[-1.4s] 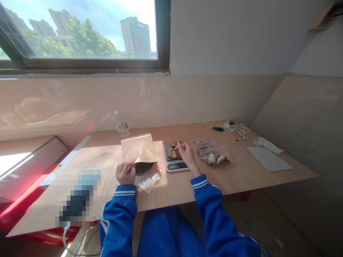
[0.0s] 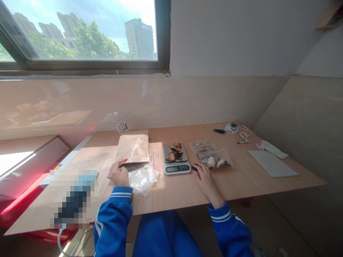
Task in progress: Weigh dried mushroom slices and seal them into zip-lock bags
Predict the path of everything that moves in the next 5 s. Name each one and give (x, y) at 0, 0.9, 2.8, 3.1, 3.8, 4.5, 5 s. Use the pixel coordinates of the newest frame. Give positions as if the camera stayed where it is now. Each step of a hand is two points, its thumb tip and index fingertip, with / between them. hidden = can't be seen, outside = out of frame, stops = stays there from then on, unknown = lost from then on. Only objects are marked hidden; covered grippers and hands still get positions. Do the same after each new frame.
dark round mushroom slice: (195, 168) (198, 171) (202, 171) stops
left hand: (121, 168)/(125, 159) (151, 177)/(151, 174) (129, 167)/(131, 165) (128, 167)/(131, 164) (125, 165)/(126, 163) (115, 167)/(117, 162) (148, 173)/(148, 169)

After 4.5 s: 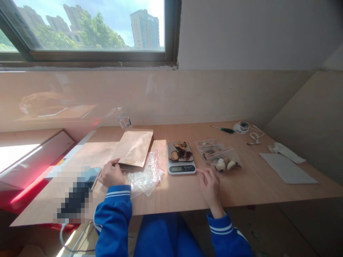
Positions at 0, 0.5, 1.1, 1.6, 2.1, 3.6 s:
clear zip-lock bag: hidden (150, 171) (152, 162) (170, 173) (156, 156) (158, 158)
left hand: (118, 164)/(119, 159) (151, 172)/(151, 168) (155, 170)/(154, 169) (154, 177)/(151, 178) (150, 159)/(149, 160) (153, 159)/(152, 161)
right hand: (202, 174)/(196, 171) (206, 177)/(199, 172) (203, 178)/(196, 173) (180, 185)/(179, 191) (190, 157)/(187, 149) (167, 155)/(162, 154)

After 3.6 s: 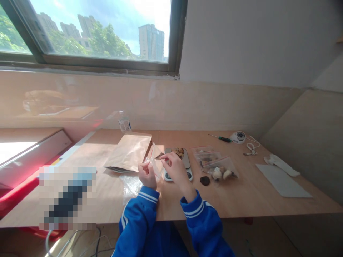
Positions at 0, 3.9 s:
bunch of dried mushroom slices: (173, 155) (159, 164)
right hand: (164, 160)/(159, 159) (157, 173)/(162, 159)

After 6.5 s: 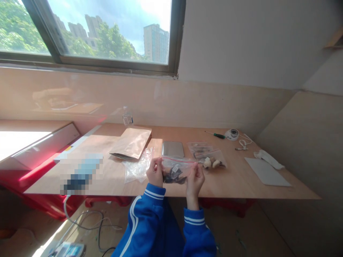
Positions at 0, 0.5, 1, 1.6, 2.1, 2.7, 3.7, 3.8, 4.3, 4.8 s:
clear zip-lock bag: (175, 171) (174, 171) (174, 172) (173, 172) (174, 173) (173, 173) (173, 175) (173, 175) (173, 175) (179, 162)
bunch of dried mushroom slices: (174, 175) (172, 174) (171, 175) (170, 175) (170, 175) (170, 176) (169, 177) (169, 177) (170, 179) (176, 164)
left hand: (161, 159)/(163, 162) (160, 160)/(162, 162) (160, 165)/(159, 164) (159, 166)/(157, 164) (159, 166)/(157, 165) (159, 167)/(158, 167) (160, 167)/(158, 166) (160, 166)/(158, 166) (158, 164)/(156, 164) (182, 172)/(181, 168)
right hand: (196, 164)/(189, 168) (191, 165)/(188, 164) stops

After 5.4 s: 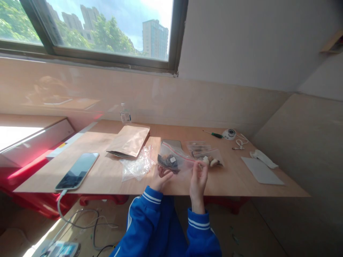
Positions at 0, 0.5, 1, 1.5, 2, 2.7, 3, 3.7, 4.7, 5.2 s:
clear zip-lock bag: (175, 158) (172, 171) (173, 172) (172, 173) (172, 173) (172, 174) (172, 174) (172, 175) stops
bunch of dried mushroom slices: (169, 162) (169, 174) (170, 175) (169, 176) stops
left hand: (172, 172)/(164, 160) (160, 165)/(159, 165) (160, 166)/(159, 165) (162, 168)/(162, 165) (162, 167)/(160, 166) (162, 168)/(162, 166) (164, 168)/(163, 166) (164, 169)/(164, 167) (167, 170)/(166, 169) (168, 171)/(168, 169)
right hand: (196, 164)/(196, 163) (190, 165)/(190, 165) (192, 166)/(192, 165) (187, 167)/(187, 167) (187, 167)/(186, 168) (185, 168)/(184, 168) (183, 169)/(182, 168) (181, 169)/(181, 168) (176, 170)/(176, 169) (174, 170)/(173, 170)

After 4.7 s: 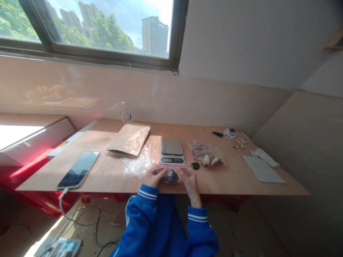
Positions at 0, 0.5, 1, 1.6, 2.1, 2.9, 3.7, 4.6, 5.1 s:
brown kraft paper pouch: (130, 140) (130, 140) (130, 140) (130, 140) (130, 140) (131, 139) (136, 144) stops
clear zip-lock bag: (171, 174) (170, 175) (170, 173) (170, 174) (183, 171) (218, 160) (213, 158) stops
dark round mushroom slice: (196, 166) (196, 166) (196, 166) (196, 166) (196, 166) (196, 166) (183, 152) (169, 144) (169, 144)
bunch of dried mushroom slices: (170, 176) (169, 177) (169, 176) (169, 176) (181, 176) (218, 164) (212, 160) stops
right hand: (177, 168)/(177, 168) (174, 169)/(174, 168) (171, 167)/(171, 168) (174, 166)/(171, 167) (207, 160)/(196, 165) (208, 158)/(214, 152) (186, 151)/(184, 147) unknown

